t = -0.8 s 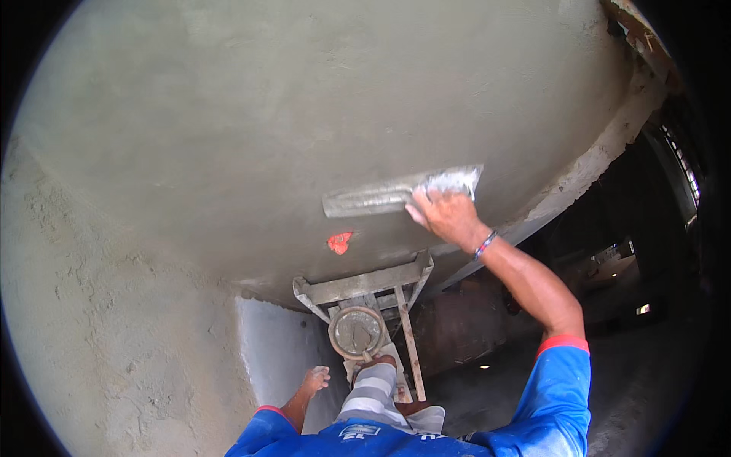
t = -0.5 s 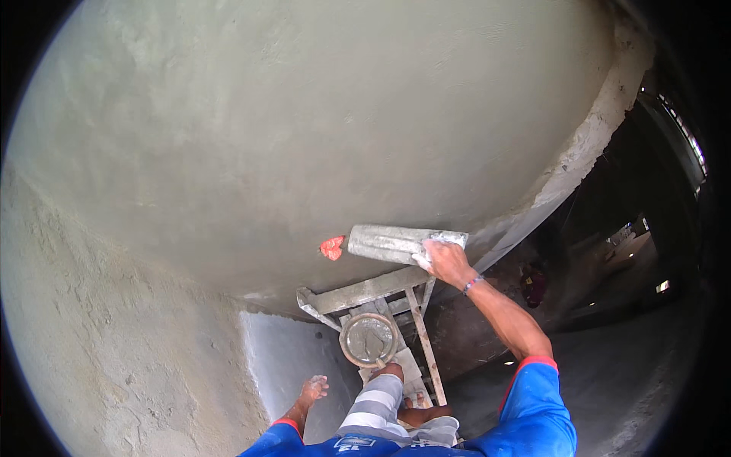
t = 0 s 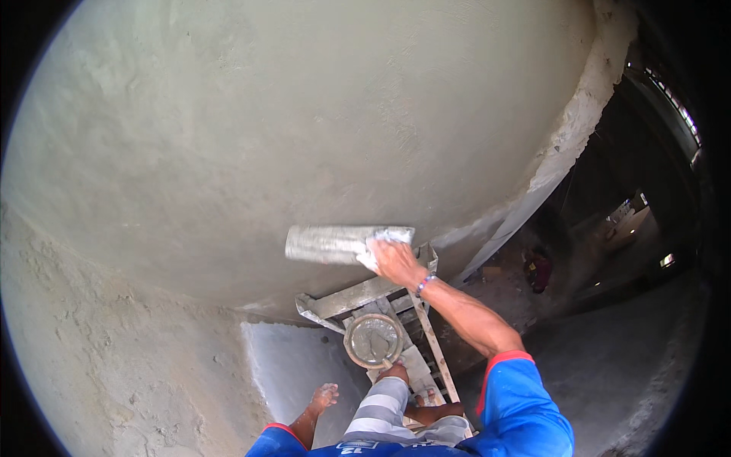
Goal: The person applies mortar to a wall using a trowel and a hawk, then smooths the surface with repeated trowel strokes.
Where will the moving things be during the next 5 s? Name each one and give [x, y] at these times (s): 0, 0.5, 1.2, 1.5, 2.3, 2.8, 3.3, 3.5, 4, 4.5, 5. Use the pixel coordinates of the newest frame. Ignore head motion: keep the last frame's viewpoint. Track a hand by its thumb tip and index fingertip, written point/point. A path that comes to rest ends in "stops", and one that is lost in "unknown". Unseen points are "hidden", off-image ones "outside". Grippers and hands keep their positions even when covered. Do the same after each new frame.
long steel finishing trowel: [349, 244] [375, 57] [393, 251] [414, 250] [276, 224] [419, 218] [257, 192] [280, 240] [523, 124] [299, 237] [504, 76]
left hand: [337, 384]/[335, 386] [340, 382]/[340, 383] [323, 378]/[322, 380] [325, 391]/[324, 394] [323, 387]/[321, 390] [327, 388]/[325, 390] [320, 388]/[318, 390] [327, 386]/[324, 387] [321, 400]/[319, 401] [324, 384]/[323, 384] [325, 402]/[324, 403]
right hand: [370, 252]/[377, 239] [434, 73]/[450, 46] [413, 265]/[416, 264] [435, 246]/[422, 251] [285, 246]/[299, 238] [435, 219]/[423, 224] [259, 220]/[277, 218] [298, 268]/[311, 257] [532, 129]/[526, 134] [306, 256]/[320, 247] [516, 68]/[524, 71]

